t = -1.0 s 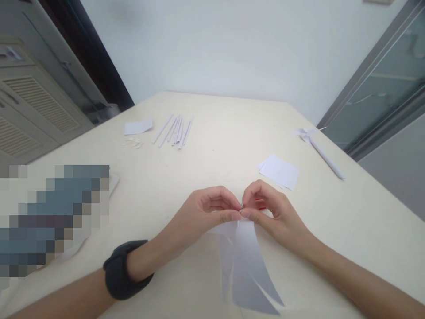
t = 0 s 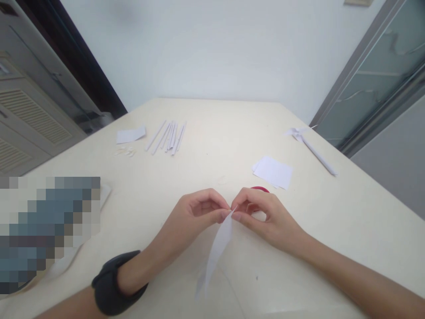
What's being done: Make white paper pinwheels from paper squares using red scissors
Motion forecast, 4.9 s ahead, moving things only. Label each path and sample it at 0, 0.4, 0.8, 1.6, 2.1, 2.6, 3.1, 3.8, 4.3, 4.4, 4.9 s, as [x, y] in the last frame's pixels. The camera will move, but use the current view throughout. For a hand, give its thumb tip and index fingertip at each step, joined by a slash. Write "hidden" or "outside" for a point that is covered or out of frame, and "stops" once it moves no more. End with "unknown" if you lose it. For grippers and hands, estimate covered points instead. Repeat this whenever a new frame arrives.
slit white paper square: [217, 248] [216, 240] [201, 225] [203, 250] [203, 251] [201, 248] stops
red-handled scissors: [254, 203] [254, 203] [248, 208] [258, 200] [243, 205] [242, 209] [244, 210] stops
left hand: [232, 211]/[229, 214] [230, 208]/[229, 212] [211, 191]/[212, 194] [223, 207]/[225, 212] [223, 207]/[224, 209] [221, 210]/[219, 209] [223, 211]/[223, 208] [224, 208]/[225, 209] [221, 208]/[222, 209] stops
right hand: [235, 216]/[235, 218] [236, 212]/[236, 215] [261, 212]/[256, 206] [253, 233]/[258, 209] [237, 222]/[245, 199] [237, 225]/[242, 200] [244, 223]/[244, 202] stops

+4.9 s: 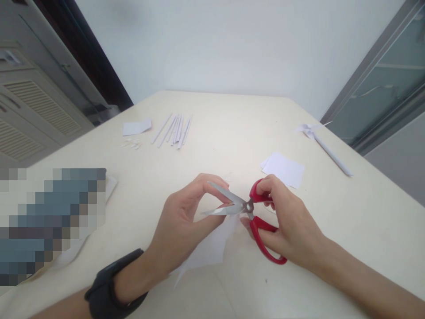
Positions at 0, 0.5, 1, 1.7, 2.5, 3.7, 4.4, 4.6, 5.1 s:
slit white paper square: [210, 245] [210, 245] [210, 245] [209, 247] [192, 261] [222, 237] [245, 224] stops
red-handled scissors: [254, 210] [254, 210] [255, 211] [255, 211] [264, 196] [283, 224] stops
left hand: [230, 208]/[232, 205] [231, 207]/[232, 205] [230, 208]/[232, 208] [231, 206]/[233, 208] [233, 202]/[232, 206] [228, 195]/[225, 198] [230, 199]/[231, 193] [229, 197]/[231, 194] [230, 189]/[234, 195]
right hand: [251, 223]/[256, 202] [256, 224]/[257, 203] [256, 223]/[257, 202] [255, 220]/[259, 202] [268, 201]/[267, 196] [244, 238]/[251, 240] [260, 197]/[264, 205] stops

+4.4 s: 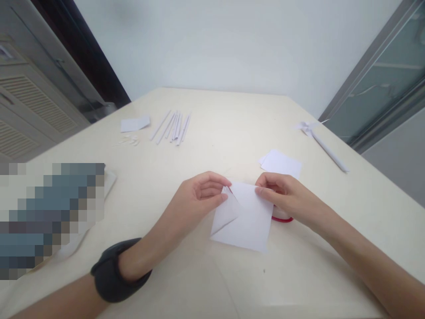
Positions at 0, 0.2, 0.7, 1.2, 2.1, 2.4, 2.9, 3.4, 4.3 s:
slit white paper square: [243, 217] [242, 216] [243, 216] [247, 218] [244, 241] [242, 242] [243, 242] [241, 240] [246, 237]
left hand: [229, 193]/[230, 188] [227, 191]/[230, 188] [229, 183]/[233, 189] [232, 190]/[231, 185] [240, 207]/[239, 209] [242, 205]/[239, 213] [239, 207]/[239, 215] [241, 203]/[242, 211] [241, 201]/[244, 212]
right hand: [259, 191]/[262, 199] [257, 191]/[261, 199] [258, 190]/[261, 199] [252, 193]/[256, 200] [245, 205]/[247, 206] [244, 205]/[244, 206] [249, 207]/[243, 209] [250, 204]/[244, 203] [257, 200]/[241, 203]

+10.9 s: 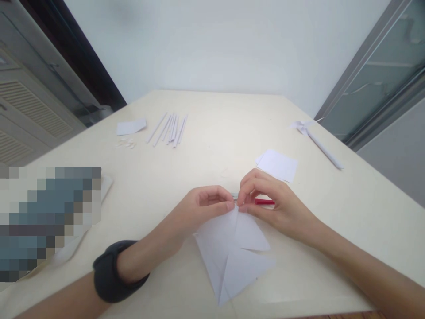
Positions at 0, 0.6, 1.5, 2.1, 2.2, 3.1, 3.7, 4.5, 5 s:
slit white paper square: [232, 246] [236, 257] [236, 252] [237, 250] [238, 254] [236, 258] [229, 252] [225, 241] [222, 245]
red-handled scissors: [259, 199] [259, 199] [259, 199] [259, 199] [259, 199] [259, 199] [254, 197] [250, 188] [247, 197]
left hand: [236, 203]/[232, 209] [240, 209]/[237, 215] [236, 208]/[235, 212] [233, 209]/[234, 214] [234, 210]/[235, 215] [234, 212]/[235, 217] [232, 201]/[229, 206] [228, 196]/[227, 201] [227, 194]/[227, 197]
right hand: [242, 207]/[242, 209] [246, 209]/[240, 215] [240, 207]/[243, 209] [243, 209]/[242, 210] [244, 210]/[242, 210] [242, 207]/[241, 212] [265, 204]/[265, 200] [255, 195]/[258, 193] [239, 213]/[248, 199]

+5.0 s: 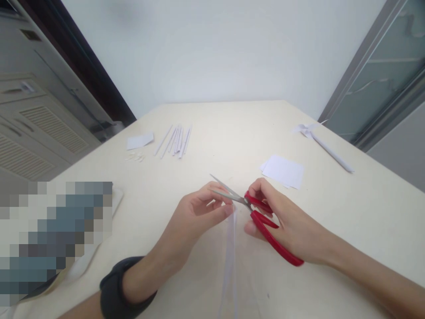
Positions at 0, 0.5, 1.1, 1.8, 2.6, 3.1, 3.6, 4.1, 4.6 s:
slit white paper square: [230, 260] [229, 252] stops
right hand: [246, 225]/[255, 210] [246, 225]/[254, 208] [258, 223]/[256, 206] stops

